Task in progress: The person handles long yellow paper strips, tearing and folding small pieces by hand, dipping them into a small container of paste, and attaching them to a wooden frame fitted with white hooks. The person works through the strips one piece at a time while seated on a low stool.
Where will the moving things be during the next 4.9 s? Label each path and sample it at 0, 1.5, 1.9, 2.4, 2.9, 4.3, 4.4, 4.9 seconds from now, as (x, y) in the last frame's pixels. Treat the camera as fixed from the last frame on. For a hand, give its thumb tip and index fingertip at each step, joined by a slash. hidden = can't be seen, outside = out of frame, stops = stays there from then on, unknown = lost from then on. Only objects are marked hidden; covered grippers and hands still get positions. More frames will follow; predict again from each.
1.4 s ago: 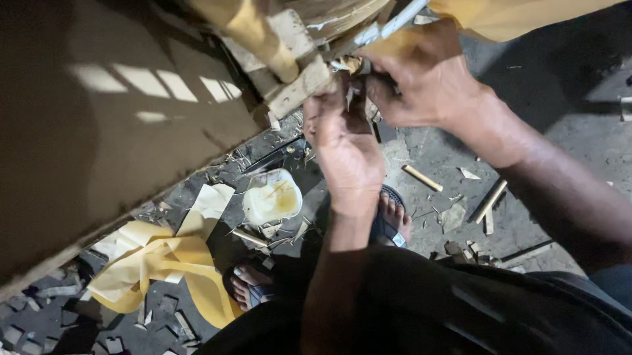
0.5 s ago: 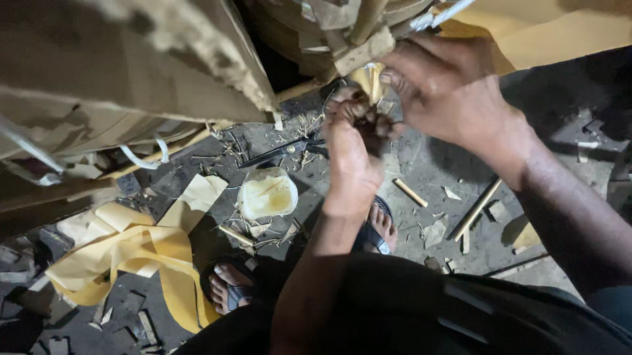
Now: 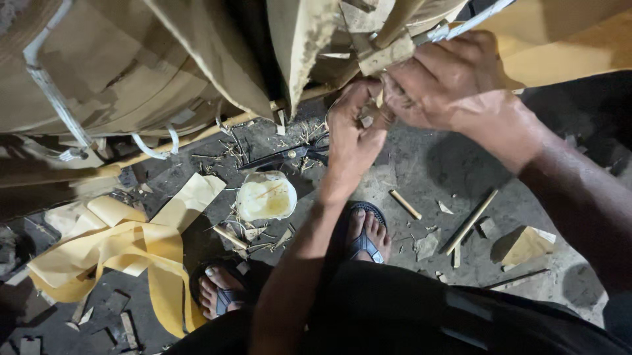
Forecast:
short yellow paper strip: (378, 97) (397, 55) (397, 59) (398, 64) (383, 72) (409, 61) (411, 60) (400, 63)
left hand: (393, 102)/(386, 91) (399, 52)/(402, 51) (401, 53)/(396, 45) (383, 77)/(383, 60) (389, 80)/(372, 91) (398, 59)/(396, 67) (394, 68)/(395, 67) (398, 86)/(395, 59)
right hand: (400, 78)/(397, 63) (434, 101)/(419, 55) (435, 95)/(412, 49) (395, 94)/(385, 67) (416, 74)/(398, 58) (427, 102)/(414, 49) (413, 92)/(414, 46) (397, 82)/(387, 79)

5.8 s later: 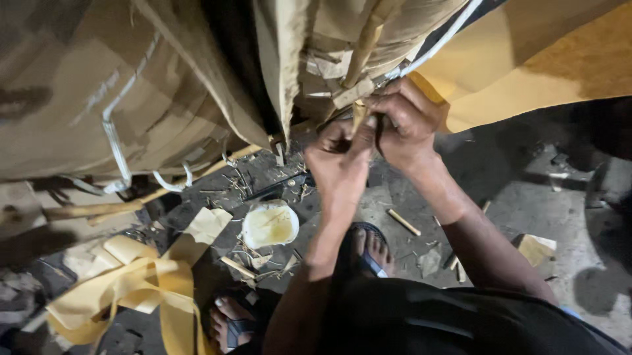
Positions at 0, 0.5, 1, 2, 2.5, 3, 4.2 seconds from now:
short yellow paper strip: (358, 113) (369, 96) (359, 101) (355, 87) (333, 93) hidden (340, 107)
left hand: (365, 123)/(366, 133) (347, 121)/(358, 91) (342, 133)/(358, 92) (341, 113)/(342, 92) (339, 128)/(342, 108) (345, 128)/(352, 91) (346, 140)/(341, 123)
right hand: (372, 105)/(372, 103) (386, 100)/(407, 86) (356, 123)/(368, 95) (360, 109)/(371, 100) unknown

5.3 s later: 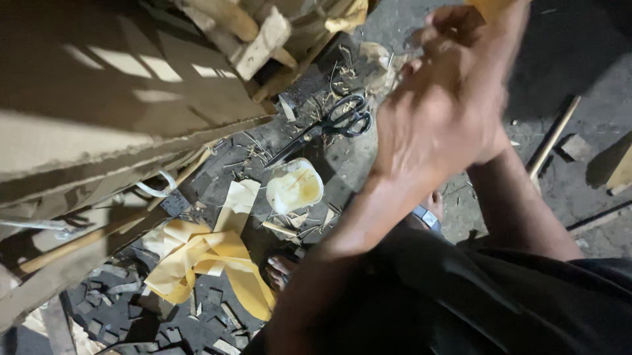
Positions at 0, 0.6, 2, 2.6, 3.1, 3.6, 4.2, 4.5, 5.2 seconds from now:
folded yellow paper strip: hidden hidden (234, 215) (280, 232) (295, 236) (327, 209) (339, 179) (344, 137) (335, 194)
pale yellow paper offcut: hidden hidden hidden (170, 242) (204, 267) (214, 256) (227, 235) (203, 249) outside
long looped yellow paper strip: (202, 254) (202, 254) (202, 254) (202, 254) (174, 255) (156, 277) stops
left hand: (496, 66)/(487, 17) (184, 270)/(182, 252) (244, 245)/(223, 228) (227, 247)/(191, 236) (211, 280)/(186, 274) (284, 232)/(279, 225) (261, 236)/(267, 239) (192, 270)/(200, 268) (316, 226)/(308, 217)
right hand: (434, 29)/(435, 22) (340, 154)/(337, 146) (321, 221)/(312, 207) (350, 226)/(338, 209) (350, 215)/(330, 211) (368, 185)/(354, 180) (402, 112)/(398, 117) (439, 84)/(441, 94) (360, 163)/(345, 159)

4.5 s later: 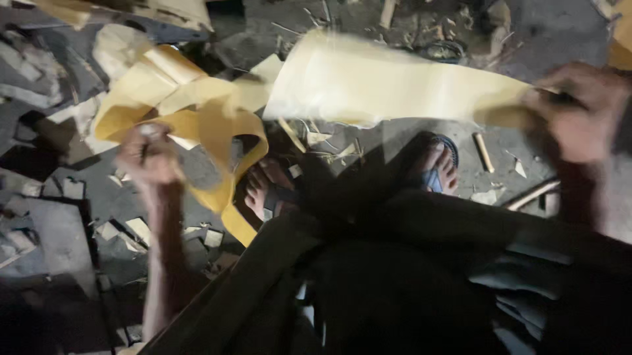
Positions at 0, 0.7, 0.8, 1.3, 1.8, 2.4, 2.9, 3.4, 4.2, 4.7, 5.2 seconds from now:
small plastic paste tub: (350, 96) (350, 96) (350, 96) (350, 96) (350, 96) (350, 96) (350, 96) (350, 96) (328, 87) (295, 82) (295, 82)
folded yellow paper strip: (395, 89) (401, 134) (394, 136) (365, 143) (361, 148) (341, 123) (349, 127) (291, 121) (331, 170) (338, 154) (376, 129)
pale yellow paper offcut: (193, 108) (106, 228) stops
left hand: (164, 125)/(169, 129) (354, 155)/(348, 143) (324, 151)/(321, 147) (253, 141)/(264, 130) (278, 133)/(271, 123) (331, 121)/(320, 111) (324, 100)/(312, 119) (202, 79)/(213, 105) (333, 146)/(333, 139) (338, 121)/(335, 113) (368, 99)/(364, 100)
right hand: (520, 95)/(514, 105) (450, 119)/(445, 106) (468, 112)/(464, 102) (465, 141)/(462, 135) (463, 163)/(464, 162) (367, 131)/(360, 112) (365, 139)/(355, 128) (396, 173)/(390, 169) (348, 117)/(348, 81) (357, 117)/(354, 85) (404, 98)/(405, 74)

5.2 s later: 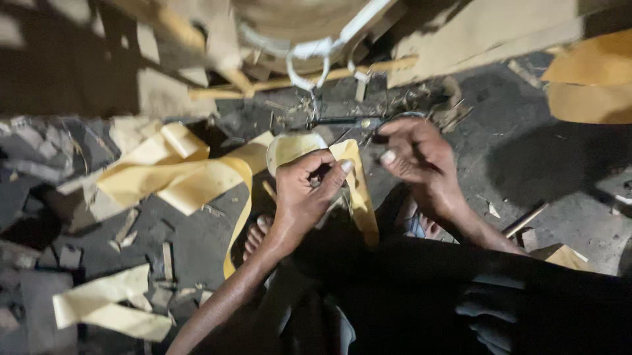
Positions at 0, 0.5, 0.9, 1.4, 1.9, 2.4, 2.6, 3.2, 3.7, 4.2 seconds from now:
folded yellow paper strip: (359, 189) (363, 167) (337, 176) (335, 182) (349, 146) (387, 155) (430, 148) (421, 137) (495, 69) (403, 81)
left hand: (350, 165)/(347, 165) (361, 118)/(356, 105) (357, 92)/(365, 50) (365, 80)/(360, 74) (341, 110)/(359, 98) (365, 86)/(367, 55) (369, 94)/(383, 56) (394, 73)/(386, 66) (375, 78)/(386, 69) (405, 114)/(388, 103)
right hand: (380, 162)/(378, 143) (380, 128)/(377, 120) (372, 102)/(366, 82) (360, 101)/(353, 82) (368, 105)/(370, 98) (382, 123)/(378, 116) (418, 110)/(408, 107) (413, 126)/(421, 89) (411, 70)/(416, 36) (422, 81)/(417, 48)

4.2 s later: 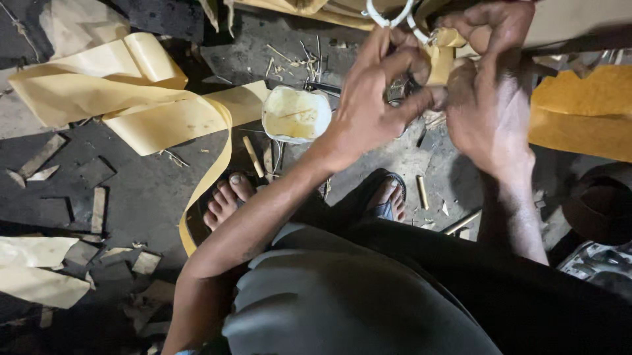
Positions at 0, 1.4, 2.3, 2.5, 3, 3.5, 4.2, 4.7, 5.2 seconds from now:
folded yellow paper strip: (441, 59) (461, 47) (419, 53) (414, 62) (408, 94) (465, 22) (438, 37) (435, 37) (415, 51)
left hand: (428, 95)/(414, 80) (418, 42)/(435, 7) (416, 84)/(396, 80) (400, 73)/(391, 86) (400, 76)/(412, 42) (409, 60)/(425, 21) (410, 54)/(423, 18) (424, 66)/(424, 31) (405, 62)/(382, 82)
right hand: (460, 64)/(476, 26) (464, 56)/(492, 23) (464, 57)/(457, 26) (449, 47)/(444, 28) (433, 35)/(448, 30) (469, 54)/(488, 22) (434, 49)/(444, 21) (456, 54)/(439, 18) (439, 34)/(438, 20)

